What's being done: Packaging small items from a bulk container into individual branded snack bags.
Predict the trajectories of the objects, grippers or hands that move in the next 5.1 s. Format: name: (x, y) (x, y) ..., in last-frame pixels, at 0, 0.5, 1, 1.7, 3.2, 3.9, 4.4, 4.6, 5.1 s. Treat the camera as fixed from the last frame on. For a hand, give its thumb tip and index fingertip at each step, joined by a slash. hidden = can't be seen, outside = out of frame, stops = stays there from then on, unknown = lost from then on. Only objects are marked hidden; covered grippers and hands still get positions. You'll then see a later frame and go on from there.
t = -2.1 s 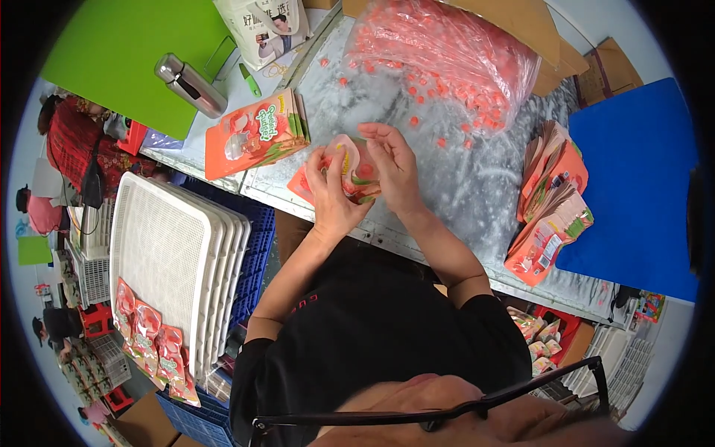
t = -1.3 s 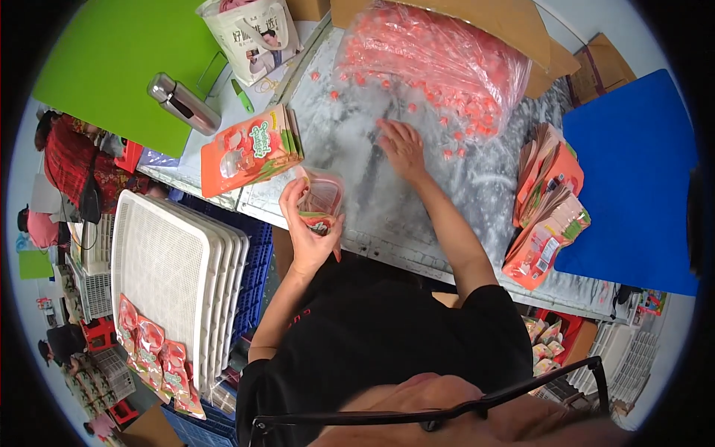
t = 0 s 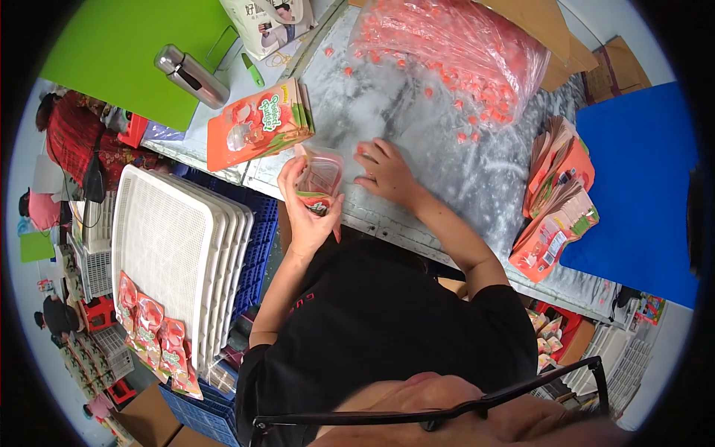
orange Peeled Fudge snack bag: (318, 184) (345, 174) (300, 168) (340, 163) (320, 176) (337, 174) (362, 170) (359, 165) (359, 155)
handful of wrapped red candies: (372, 165) (402, 144) (348, 189) (360, 147) hidden hidden hidden hidden hidden
handful of wrapped red candies: hidden hidden hidden hidden (413, 139) (394, 143) (396, 129) (380, 152) hidden
left hand: (339, 198)/(303, 160) (359, 193)/(330, 152) (322, 181)/(280, 148) (361, 182)/(325, 140) (340, 189)/(305, 154) (356, 189)/(320, 149) (382, 185)/(339, 145) (382, 180)/(337, 140) (384, 173)/(330, 135)
right hand: (359, 183)/(356, 154) (388, 133)/(389, 143) (338, 196)/(340, 188) (368, 123)/(360, 122) (434, 134)/(440, 120) (382, 143)/(387, 136) (424, 107)/(399, 108) (400, 117)/(385, 108) (409, 109)/(383, 103)

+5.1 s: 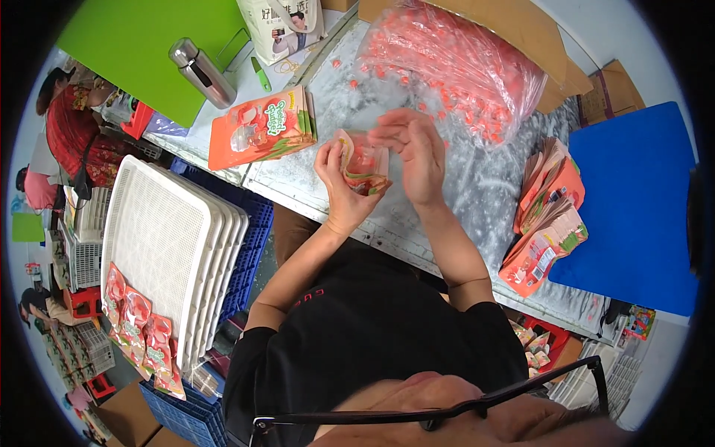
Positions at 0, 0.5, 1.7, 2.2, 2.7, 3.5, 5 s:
orange Peeled Fudge snack bag: (362, 164) (326, 178) (350, 184) (350, 187) (350, 194) (327, 191) (157, 351)
left hand: (384, 183)/(337, 142) (341, 208)/(316, 143) (327, 163)/(335, 157) (326, 167)/(338, 166) (340, 170)/(346, 166) (306, 168)/(340, 157) (155, 328)/(138, 337)
right hand: (416, 123)/(391, 115) (345, 199)/(340, 188) (368, 168)/(365, 164) (380, 159)/(376, 157) (367, 162)/(363, 156) (335, 193)/(346, 142) (394, 130)/(393, 128)

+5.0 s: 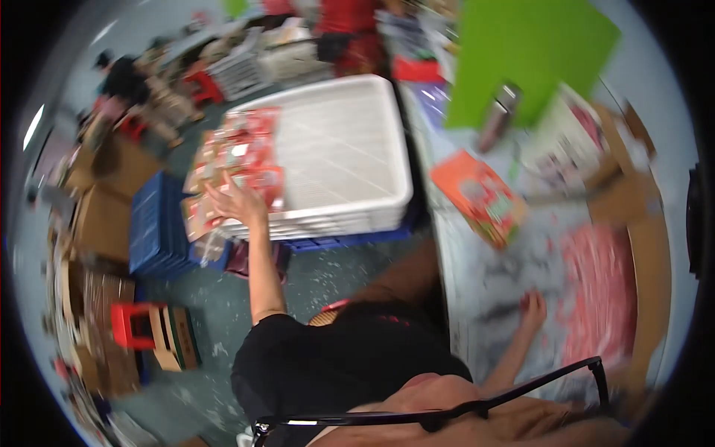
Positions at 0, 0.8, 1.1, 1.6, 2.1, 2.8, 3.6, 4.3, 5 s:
orange Peeled Fudge snack bag: (232, 201) (252, 202) stops
orange Peeled Fudge snack bag: (478, 196) (477, 191) (481, 191) (504, 245) (475, 304) (471, 313) (455, 308) (450, 307) (449, 303)
left hand: (248, 187)/(230, 172) (504, 216)/(495, 215) (501, 225)/(494, 226) (495, 266)/(491, 264) (486, 300)/(490, 292) (477, 330)/(500, 312) (462, 323)/(485, 298) (449, 325)/(481, 296) unknown
right hand: (532, 293)/(531, 291) (505, 299)/(503, 297) (506, 288)/(510, 283) (488, 277)/(498, 268) (464, 302)/(469, 295) (527, 314)/(516, 310) (547, 305)/(559, 296) (504, 342)/(526, 332) (503, 335)/(525, 327)

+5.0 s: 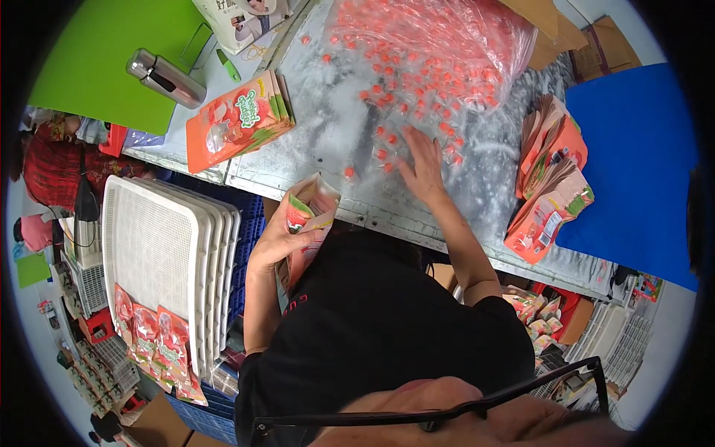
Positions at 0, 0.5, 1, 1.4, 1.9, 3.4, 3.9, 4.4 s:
orange Peeled Fudge snack bag: (304, 226) (300, 225) (310, 210) (340, 184) (349, 177) (292, 191) (300, 189) (310, 181)
handful of wrapped red candies: (388, 150) (393, 149) (393, 158) (392, 150) (368, 162) hidden hidden hidden
handful of wrapped red candies: hidden hidden hidden hidden (381, 95) (347, 142) (351, 145) (365, 133)
right hand: (398, 159)/(405, 130) (398, 168)/(406, 138) (387, 157)/(385, 150) (408, 124)/(394, 133) (377, 134)/(359, 135) (355, 160)/(347, 134) (344, 152)/(345, 143) (362, 115)/(368, 126)

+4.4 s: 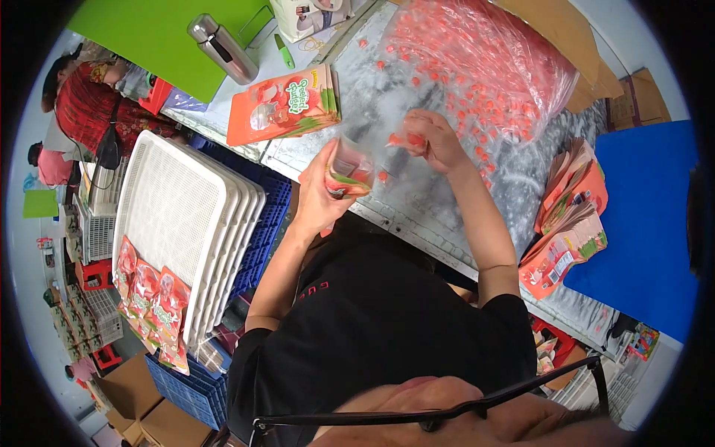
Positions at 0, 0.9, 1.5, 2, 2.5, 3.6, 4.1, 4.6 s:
orange Peeled Fudge snack bag: (347, 175) (367, 159) (336, 170) (327, 174) (311, 179) (326, 197) (360, 178) (373, 160)
handful of wrapped red candies: (408, 141) (378, 145) hidden hidden hidden hidden hidden hidden
handful of wrapped red candies: hidden hidden hidden (407, 145) (379, 152) (376, 161) (417, 140) (400, 131)
left hand: (354, 190)/(332, 140) (384, 181)/(352, 125) (362, 184)/(320, 136) (349, 190)/(308, 146) (331, 185)/(292, 153) (354, 219)/(303, 154) (378, 203)/(341, 144) (390, 183)/(357, 128)
right hand: (409, 123)/(413, 134) (396, 109)/(378, 103) (411, 144)/(427, 121) (445, 139)/(440, 121) (401, 165)/(413, 136) (364, 171)/(360, 148) (411, 125)/(409, 129) (422, 122)/(394, 108)

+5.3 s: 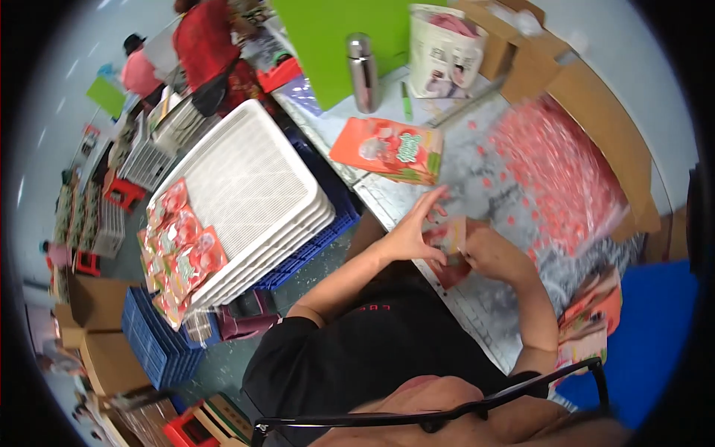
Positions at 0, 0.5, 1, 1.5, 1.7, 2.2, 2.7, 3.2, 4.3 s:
orange Peeled Fudge snack bag: (447, 248) (432, 268) (431, 268) (432, 267) (429, 255) (429, 248) (433, 255) (422, 239) (198, 265)
left hand: (445, 258)/(446, 190) (443, 272)/(446, 253) (443, 268)/(446, 250) (440, 261)/(441, 262) (434, 238)/(440, 236) (427, 223)/(436, 226) (429, 227)/(439, 235) (400, 208)/(421, 209) (261, 183)/(252, 177)
right hand: (459, 256)/(456, 248) (447, 270)/(445, 263) (457, 267)/(458, 260) (454, 278)/(448, 267) (471, 237)/(481, 216) (464, 231)/(463, 233) (458, 241)/(459, 232) (452, 214)/(445, 211) (479, 237)/(478, 233)

